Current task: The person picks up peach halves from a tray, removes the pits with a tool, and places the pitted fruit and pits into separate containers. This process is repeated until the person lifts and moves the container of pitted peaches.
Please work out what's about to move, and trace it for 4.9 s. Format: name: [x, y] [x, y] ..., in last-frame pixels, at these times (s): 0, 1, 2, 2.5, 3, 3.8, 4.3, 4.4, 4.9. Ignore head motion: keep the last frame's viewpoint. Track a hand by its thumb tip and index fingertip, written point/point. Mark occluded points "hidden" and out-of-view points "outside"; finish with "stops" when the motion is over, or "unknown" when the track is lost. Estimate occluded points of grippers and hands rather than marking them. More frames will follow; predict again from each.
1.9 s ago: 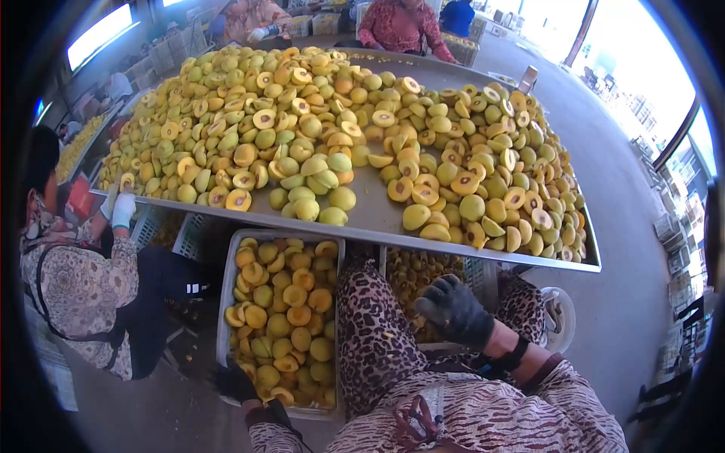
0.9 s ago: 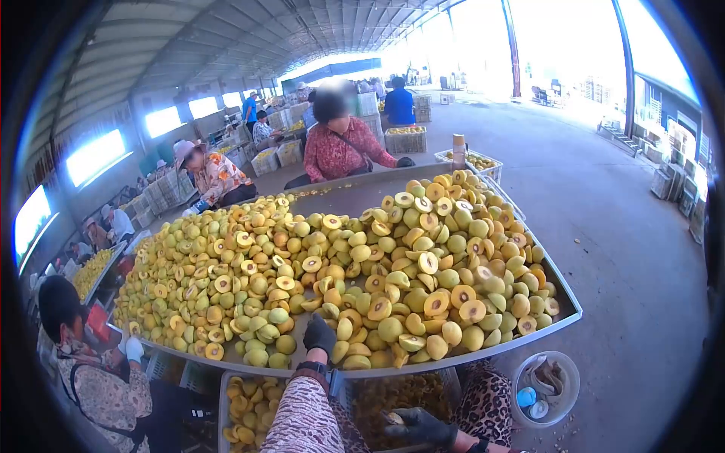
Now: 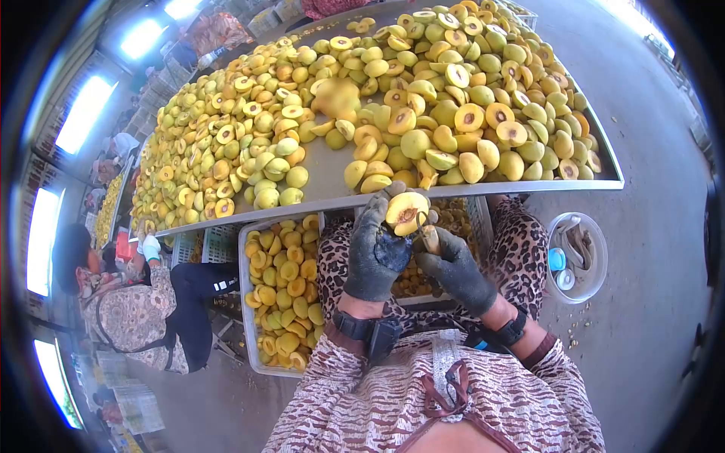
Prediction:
wooden-handled pitting tool: [428, 234] [416, 259] [387, 278] [425, 272] [421, 231] [417, 244] [410, 247] [407, 247] [413, 258]
yellow peach half: [407, 212] [394, 251] hidden hidden hidden hidden hidden hidden hidden
pale yellow peach half: hidden hidden hidden hidden [291, 159] [391, 227] [395, 238] [391, 237] [399, 247]
left hand: [402, 213]/[404, 195] [374, 210]/[395, 231] [260, 347]/[257, 349] [275, 165]/[255, 151] [279, 156]/[290, 151] [361, 212]/[391, 204] [370, 217]/[399, 222] [365, 218]/[395, 221] [377, 225]/[404, 232]
right hand: [422, 261]/[417, 251] [400, 278]/[394, 266] [386, 295]/[385, 294] [421, 281]/[429, 278] [407, 253]/[414, 250] [414, 261]/[416, 256] [410, 264]/[406, 256] [409, 261]/[403, 253] [407, 276]/[407, 275]

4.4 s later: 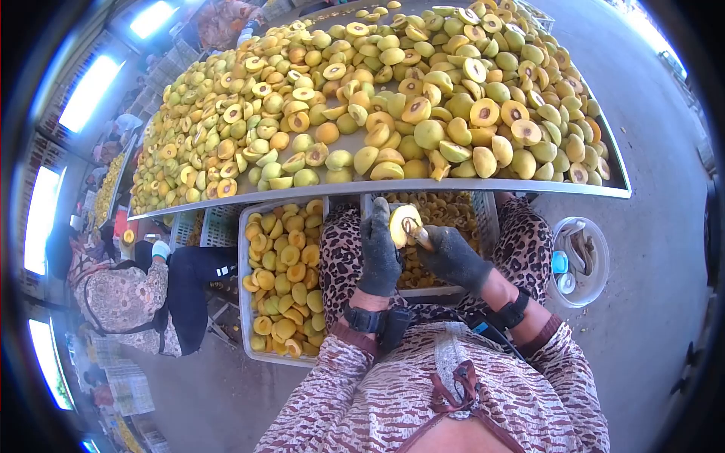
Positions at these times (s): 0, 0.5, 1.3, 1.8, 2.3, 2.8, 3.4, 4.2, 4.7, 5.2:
wooden-handled pitting tool: [420, 236] [426, 248] [415, 243] [430, 246] [414, 258] [422, 254] [418, 255] [435, 261] [489, 264] [524, 213]
pale yellow peach half: [404, 224] [413, 234] [408, 229] [420, 232] [415, 241] [273, 256] hidden hidden hidden hidden
left hand: [378, 203]/[409, 208] [392, 210]/[418, 220] [385, 210]/[401, 211] [387, 210]/[403, 204] [375, 197]/[411, 215] [240, 244]/[269, 239] [241, 305]/[237, 308] [282, 202]/[264, 193] [424, 119]/[416, 96] [403, 157]/[401, 137]
right hand: [421, 250]/[416, 242] [418, 267]/[418, 266] [405, 253]/[406, 259] [415, 274]/[421, 272] [397, 275]/[382, 257] [413, 273]/[406, 271] [412, 269]/[413, 268] [437, 270]/[441, 268] [492, 265]/[496, 272] [507, 215]/[509, 227]

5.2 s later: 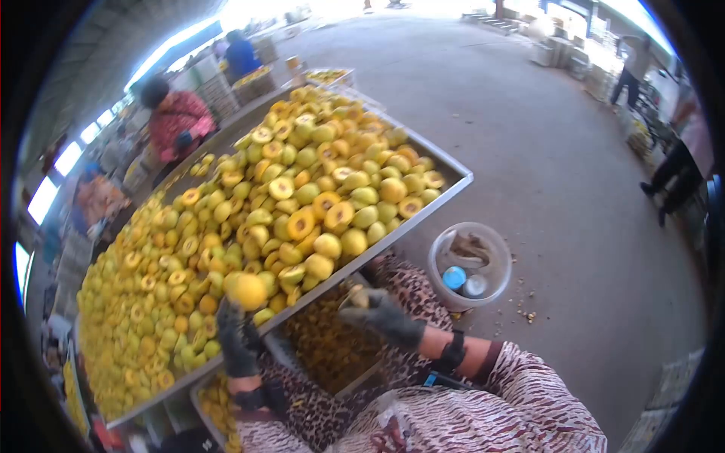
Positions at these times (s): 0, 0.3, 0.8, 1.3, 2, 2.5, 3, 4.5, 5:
wooden-handled pitting tool: [357, 297] [310, 300] [315, 340] [306, 341] [310, 338] [284, 371] hidden [307, 354] [303, 356]
orange-yellow peach half: [246, 291] [294, 328] [290, 337] [287, 338] [288, 334] [267, 362] hidden outside outside
left hand: [249, 312]/[241, 295] [279, 334]/[284, 319] [262, 344]/[273, 324] [260, 340]/[271, 324] [259, 335]/[272, 331] [232, 357]/[247, 364] [249, 392]/[246, 393] outside outside
right hand: [342, 309]/[351, 316] [299, 319]/[300, 323] [320, 362]/[322, 361] [307, 358]/[305, 355] [300, 351]/[304, 347] [294, 388]/[289, 385] [323, 400]/[295, 398] [313, 373]/[309, 373] [308, 371]/[304, 373]

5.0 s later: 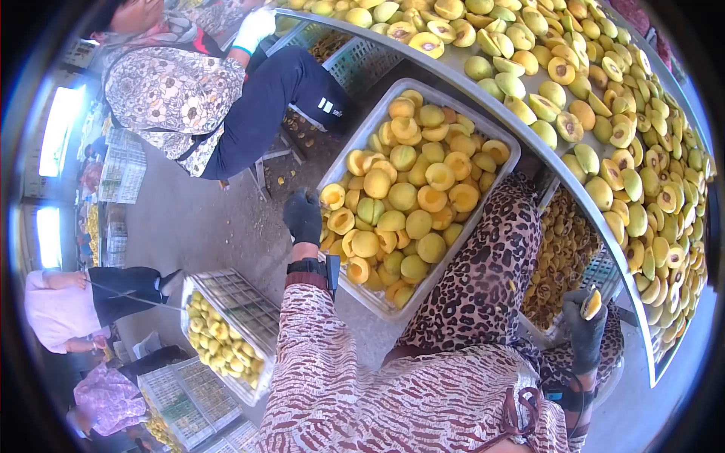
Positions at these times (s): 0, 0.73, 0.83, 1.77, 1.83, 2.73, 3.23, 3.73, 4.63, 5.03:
wooden-handled pitting tool: [590, 305] [576, 302] [580, 305] [628, 319] [631, 318] [638, 350] [635, 323] [612, 325] [593, 336] [593, 317]
yellow peach half: hidden hidden hidden hidden hidden [675, 213] [655, 325] [639, 334] [363, 163] hidden
left hand: [318, 194]/[310, 189] [328, 196]/[317, 194] [335, 203]/[322, 200] [399, 187]/[390, 165] [396, 186]/[389, 164] [682, 214]/[678, 197] [664, 321]/[663, 297] [652, 325]/[653, 312] [337, 149]/[355, 143] [348, 141]/[338, 137]
right hand: [569, 307]/[567, 302] [563, 301]/[561, 298] [568, 302]/[566, 299] [611, 304]/[614, 305] [616, 305]/[619, 305] [627, 354]/[626, 355] [624, 331]/[624, 325] [598, 317]/[604, 308] [575, 338]/[574, 335] [574, 319]/[573, 316]

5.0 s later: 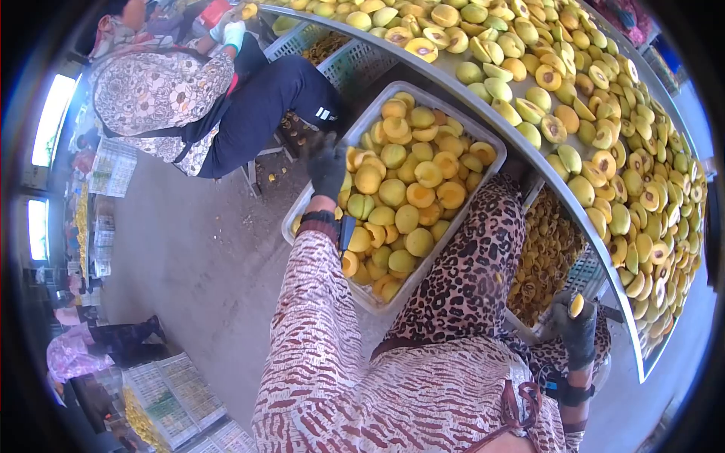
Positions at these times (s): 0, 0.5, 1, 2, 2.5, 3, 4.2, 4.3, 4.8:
wooden-handled pitting tool: [575, 306] [556, 283] [554, 279] [596, 318] [633, 249] [576, 278] [571, 316] [567, 318] [563, 311]
orange peach half: hidden hidden hidden hidden [594, 264] [582, 259] [605, 312] [598, 304] hidden
left hand: [342, 140]/[331, 136] [367, 155]/[359, 132] [332, 159]/[326, 167] [588, 116]/[582, 102] [595, 258]/[601, 251] [577, 231]/[590, 236] [625, 284]/[614, 303] [613, 262]/[606, 291] [324, 181]/[327, 185]
right hand: [557, 308]/[555, 306] [547, 281]/[548, 279] [546, 280]/[551, 280] [584, 314]/[584, 314] [629, 247]/[627, 252] [568, 285]/[569, 283] [549, 316]/[556, 289] [537, 339]/[540, 310] [542, 327]/[539, 324]

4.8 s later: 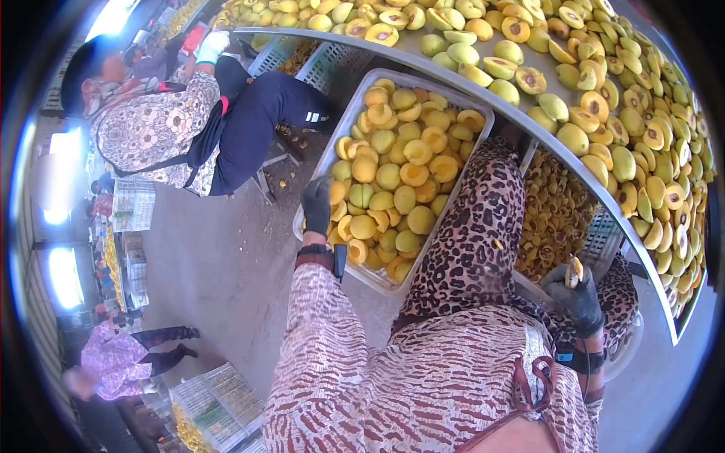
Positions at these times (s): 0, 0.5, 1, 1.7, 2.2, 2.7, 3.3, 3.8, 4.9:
wooden-handled pitting tool: [573, 272] [564, 229] [563, 239] [612, 252] [592, 280] [614, 253] [605, 254] [598, 265] [574, 251]
yellow-green peach half: [530, 79] [530, 79] [530, 79] [530, 79] [583, 125] [638, 197] [634, 256] [622, 268] hidden
left hand: [321, 177]/[326, 181] [338, 156]/[318, 151] [345, 149]/[325, 136] [386, 111]/[365, 98] [530, 87]/[531, 70] [617, 152]/[631, 166] [631, 226]/[633, 232] [630, 229]/[627, 245] [325, 170]/[316, 176]
right hand: [552, 291]/[548, 289] [541, 245]/[539, 240] [543, 253]/[541, 249] [591, 250]/[595, 246] [587, 278]/[580, 286] [601, 262]/[600, 262] [594, 257]/[590, 255] [569, 278]/[569, 262] [553, 268]/[549, 270]

